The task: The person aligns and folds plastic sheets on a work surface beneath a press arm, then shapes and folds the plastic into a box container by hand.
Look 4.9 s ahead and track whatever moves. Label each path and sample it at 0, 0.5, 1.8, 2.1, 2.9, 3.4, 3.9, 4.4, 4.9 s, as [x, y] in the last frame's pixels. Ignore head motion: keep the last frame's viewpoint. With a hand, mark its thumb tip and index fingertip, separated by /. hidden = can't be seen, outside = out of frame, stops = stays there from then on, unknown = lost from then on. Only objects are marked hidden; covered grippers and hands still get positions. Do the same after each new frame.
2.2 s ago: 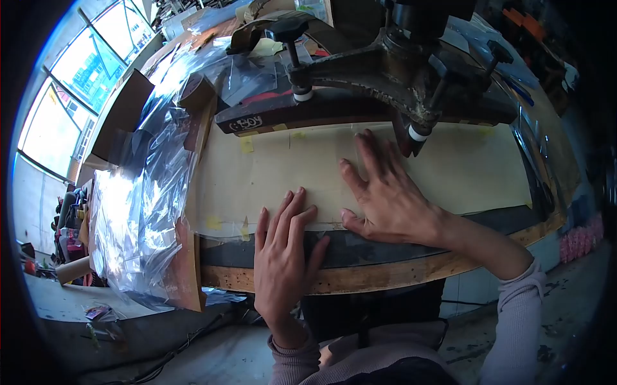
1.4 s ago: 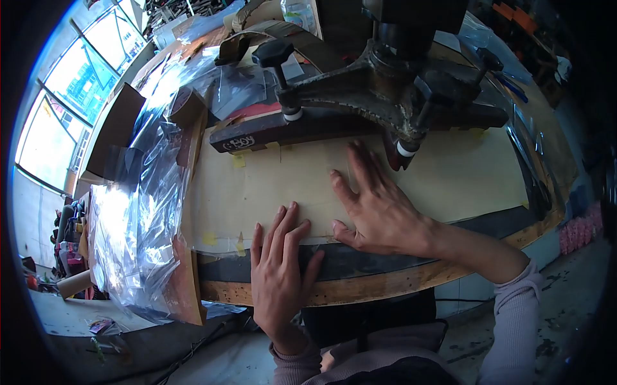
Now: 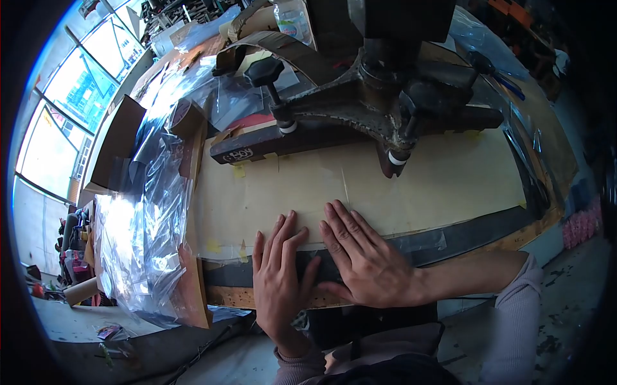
clear plastic box sheet: [314, 212] [315, 211] [314, 227] [321, 226] [368, 314] [369, 320] [394, 341] [400, 332] [421, 326]

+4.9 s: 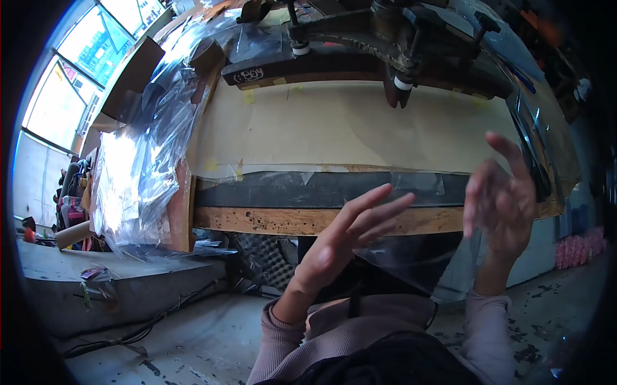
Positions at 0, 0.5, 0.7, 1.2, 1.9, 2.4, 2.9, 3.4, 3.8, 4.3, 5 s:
clear plastic box sheet: [419, 245] [400, 221] [401, 203] [395, 193] [398, 199] [404, 198] [421, 205] [411, 208] [393, 224] [356, 184] [391, 186]
left hand: [340, 252]/[378, 177] [365, 265]/[336, 176] [346, 245]/[327, 164] [378, 231]/[350, 153] [388, 218]/[365, 203] [376, 205]/[362, 184] [395, 210]/[392, 193] [388, 222]/[380, 203] [395, 202]/[389, 193] [234, 108]/[258, 116] [221, 131]/[249, 133]
right hand: [507, 203]/[481, 134] [489, 156]/[481, 124] [482, 154]/[492, 120] [392, 218]/[401, 165] [400, 201]/[415, 182] [403, 188]/[412, 166] [435, 146]/[430, 137] [420, 152]/[420, 150] [398, 159]/[400, 159] [466, 200]/[471, 191] [517, 152]/[506, 157]

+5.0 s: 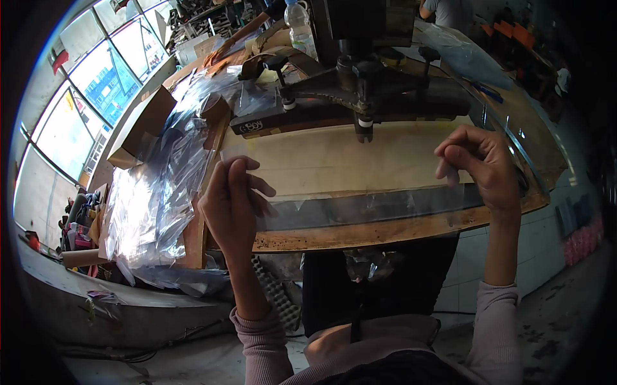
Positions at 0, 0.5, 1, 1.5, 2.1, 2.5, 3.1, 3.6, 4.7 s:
clear plastic box sheet: [347, 188] [366, 180] [367, 164] [359, 160] [352, 157] [348, 161] [350, 161] [350, 157] [350, 154]
left hand: [238, 161]/[255, 164] [277, 172]/[284, 180] [294, 158]/[297, 164] [298, 158]/[291, 150] [292, 154]/[290, 153] [293, 154]/[292, 153] [298, 163]/[303, 147] [311, 193]/[312, 161] [300, 181]/[305, 158]
right hand: [445, 147]/[440, 155] [448, 140]/[443, 146] [437, 132]/[441, 141] [415, 138]/[418, 141] [407, 138]/[418, 131] [391, 181]/[386, 163] [387, 179]/[380, 168] [390, 180]/[379, 168] [395, 180]/[386, 152]

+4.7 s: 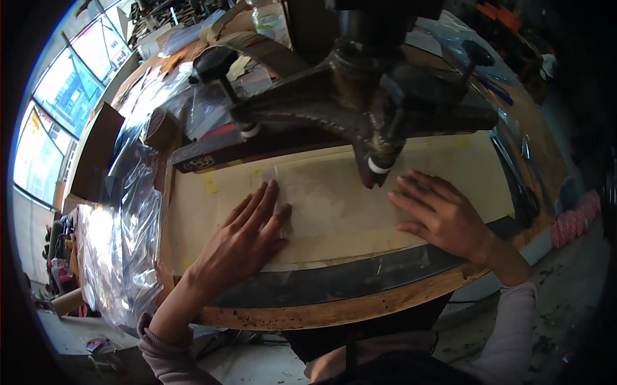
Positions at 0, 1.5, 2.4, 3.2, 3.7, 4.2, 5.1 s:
right hand: [405, 230]/[396, 196] [410, 219]/[399, 189] [412, 217]/[401, 184] [412, 216]/[401, 183] [411, 215]/[403, 184] [412, 214]/[405, 183] [410, 198]/[417, 191]

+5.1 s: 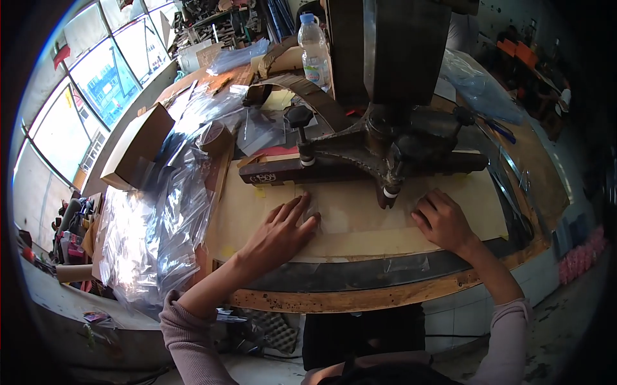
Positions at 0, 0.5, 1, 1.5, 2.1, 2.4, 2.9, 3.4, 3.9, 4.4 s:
left hand: [309, 236]/[314, 216] [309, 235]/[314, 216] [308, 236]/[313, 216] [309, 236]/[313, 217] [308, 235]/[314, 216] [309, 235]/[313, 217] [308, 235]/[314, 216] [298, 245]/[306, 221] stops
right hand: [416, 216]/[422, 211] [415, 217]/[421, 211] [419, 218]/[425, 215] [436, 203]/[432, 193] [427, 213]/[420, 212] [433, 207]/[429, 201] [425, 215]/[421, 208] stops

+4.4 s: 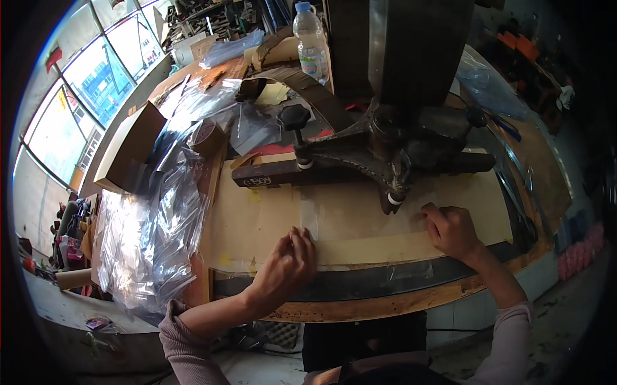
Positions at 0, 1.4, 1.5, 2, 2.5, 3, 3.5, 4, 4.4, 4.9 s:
clear plastic box sheet: [371, 212] [370, 213] [367, 213] [369, 213] [367, 211] [371, 278] [376, 241] [388, 242] [383, 232] [369, 236]
left hand: [294, 251]/[300, 230] [291, 254]/[303, 223] [293, 248]/[304, 216] [299, 239]/[303, 229] [301, 230]/[295, 231] [285, 260]/[278, 269] [266, 211]/[277, 223] [302, 241]/[302, 238] [298, 223]/[296, 220] [293, 222]/[287, 218]
right hand: [429, 219]/[426, 214] [429, 218]/[426, 211] [428, 218]/[425, 211] [425, 223]/[427, 217] [423, 222]/[420, 207] [456, 241]/[452, 237] [474, 188]/[464, 189] [479, 194]/[479, 204] [459, 203]/[462, 211] [430, 211]/[436, 207]

